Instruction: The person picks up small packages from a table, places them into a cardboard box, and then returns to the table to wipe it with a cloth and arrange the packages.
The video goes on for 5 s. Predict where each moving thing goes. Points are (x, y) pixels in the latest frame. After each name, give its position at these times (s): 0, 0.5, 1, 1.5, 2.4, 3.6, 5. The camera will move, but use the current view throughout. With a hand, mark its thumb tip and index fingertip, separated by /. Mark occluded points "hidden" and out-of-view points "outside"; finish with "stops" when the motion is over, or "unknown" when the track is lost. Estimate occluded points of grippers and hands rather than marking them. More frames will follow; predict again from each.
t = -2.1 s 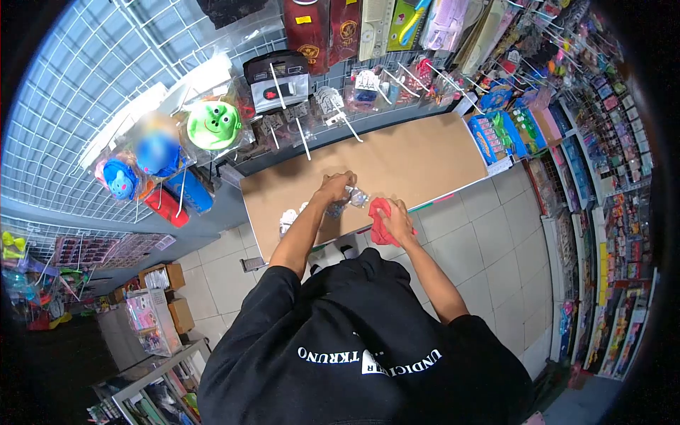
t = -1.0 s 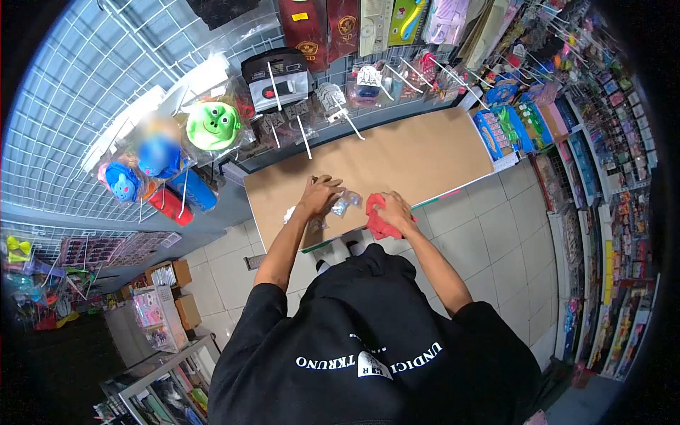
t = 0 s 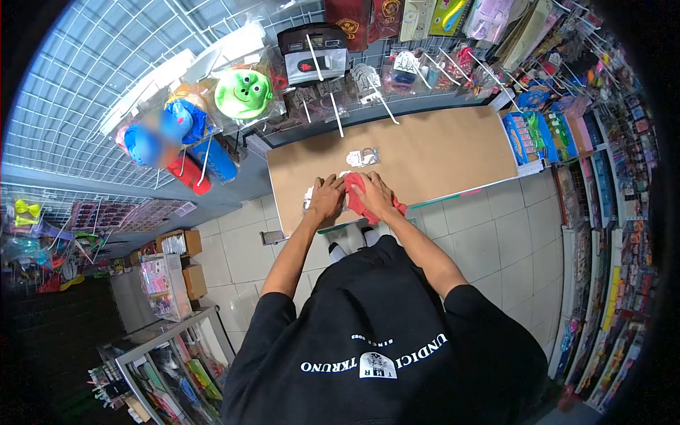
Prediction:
red cloth: (363, 198) (361, 202) (394, 207) (412, 199) (358, 184) (416, 206) (364, 194)
small blue keychain packet with white header: (346, 177) (349, 178) (360, 187) (362, 179) (342, 191) (362, 160) (362, 160)
small yellowish keychain packet with white header: hidden hidden hidden (338, 206) hidden (337, 201) (346, 191)
left hand: (341, 196)/(345, 184) (339, 200)/(348, 181) (349, 188)/(353, 169) (353, 177)/(357, 168) (340, 204)/(343, 197) (335, 190)/(335, 176) (343, 190)/(342, 194)
right hand: (354, 187)/(359, 173) (354, 192)/(359, 178) (390, 192)/(397, 182) (413, 177)/(416, 172) (357, 181)/(354, 169) (423, 186)/(424, 183) (363, 184)/(367, 173)

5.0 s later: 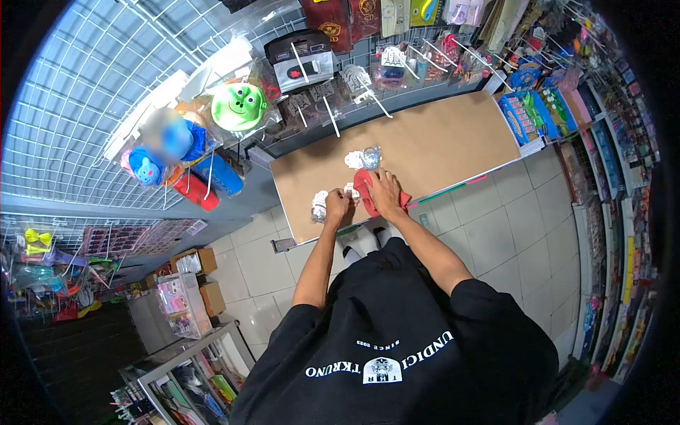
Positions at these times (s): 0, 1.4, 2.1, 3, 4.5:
red cloth: (370, 192) (380, 191) (384, 191) (406, 200) (353, 209)
small yellowish keychain packet with white header: (352, 192) (357, 198) (359, 194) (363, 179) (363, 179)
small dark keychain packet with white header: (319, 206) (319, 206) (319, 206) (322, 201) (338, 213)
left hand: (349, 191)/(348, 196) (349, 211)/(350, 204) (350, 207)/(351, 203) (324, 207)/(317, 192) (342, 215)/(341, 213)
right hand: (367, 183)/(370, 172) (376, 180)/(379, 168) (381, 175)/(386, 164) (413, 178)/(415, 174) (350, 200)/(353, 189)

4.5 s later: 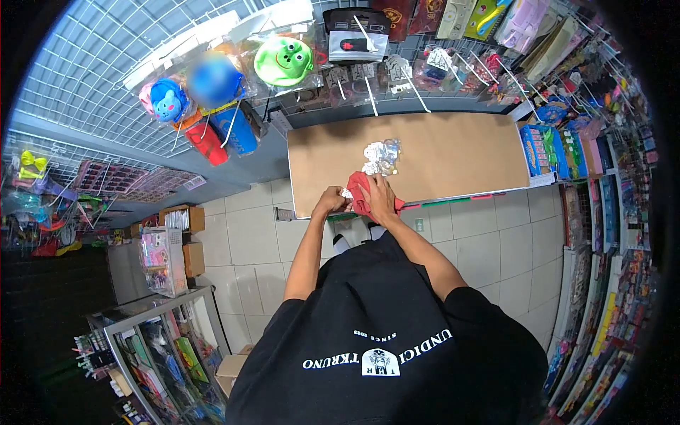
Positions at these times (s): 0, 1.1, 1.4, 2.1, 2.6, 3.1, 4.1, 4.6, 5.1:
red cloth: (362, 194) (375, 200) (394, 200) (360, 197) (359, 204) (364, 200) (266, 216) (276, 220) (276, 220)
small dark keychain packet with white header: (346, 195) (355, 192) (355, 187) (347, 198) (347, 198) (347, 197) (351, 192) (353, 188) (365, 183)
left hand: (349, 199)/(348, 197) (351, 199)/(346, 198) (341, 194)/(341, 185) (341, 207)/(345, 198) (341, 207)/(346, 199) (339, 206)/(343, 199) (336, 203)/(333, 189) (347, 185)/(346, 174) (332, 215)/(320, 194)
right hand: (361, 185)/(367, 175) (379, 190)/(386, 181) (401, 179)/(410, 172) (363, 188)/(367, 177) (358, 197)/(361, 183) (364, 196)/(367, 182) (299, 223)/(296, 199) (363, 188)/(362, 180) (370, 182)/(371, 174)

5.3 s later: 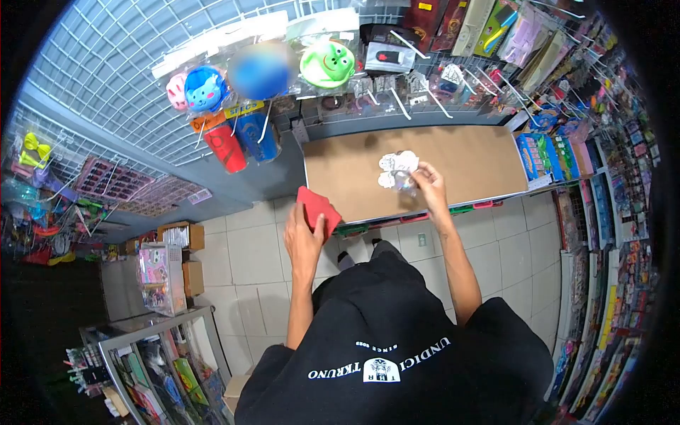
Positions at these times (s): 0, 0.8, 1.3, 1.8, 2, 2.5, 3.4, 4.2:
small yellowish keychain packet with white header: (392, 181) (392, 181) (392, 181) (392, 181) (392, 181) (392, 181) (396, 177) (409, 135)
small dark keychain packet with white header: (406, 171) (417, 154) (409, 135) (394, 110) (387, 97) stops
left hand: (317, 214)/(303, 202) (321, 221)/(316, 214) (334, 231)/(320, 214) stops
right hand: (413, 170)/(411, 164) (427, 150)/(423, 146) (417, 131)/(414, 127) (401, 103)/(399, 102) (393, 90)/(396, 93) (398, 162)/(402, 157) (398, 180)/(401, 174) (419, 138)/(423, 131)

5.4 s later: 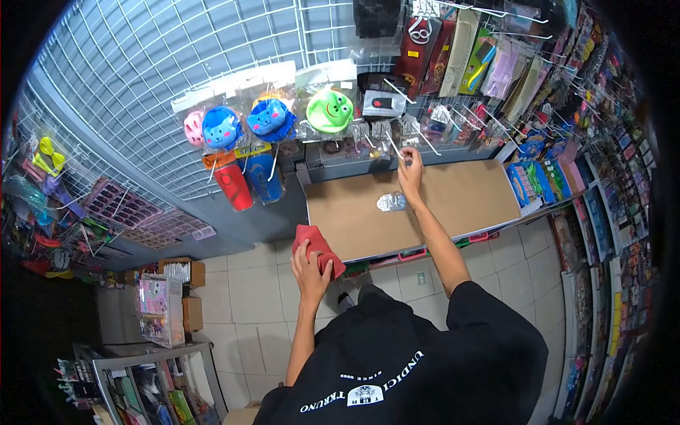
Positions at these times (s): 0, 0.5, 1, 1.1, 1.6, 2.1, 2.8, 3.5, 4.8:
small blue keychain packet with white header: (392, 202) (390, 202) (392, 202) (393, 201) (405, 185) (400, 176) (388, 152) (381, 140) (381, 140)
right hand: (398, 153)/(400, 152) (400, 209)/(397, 196) (396, 212)/(400, 203) (396, 209)/(401, 202) (411, 187)/(409, 186) (408, 174)/(406, 174) (394, 147)/(392, 149) (394, 177)/(395, 172) (396, 214)/(403, 202)

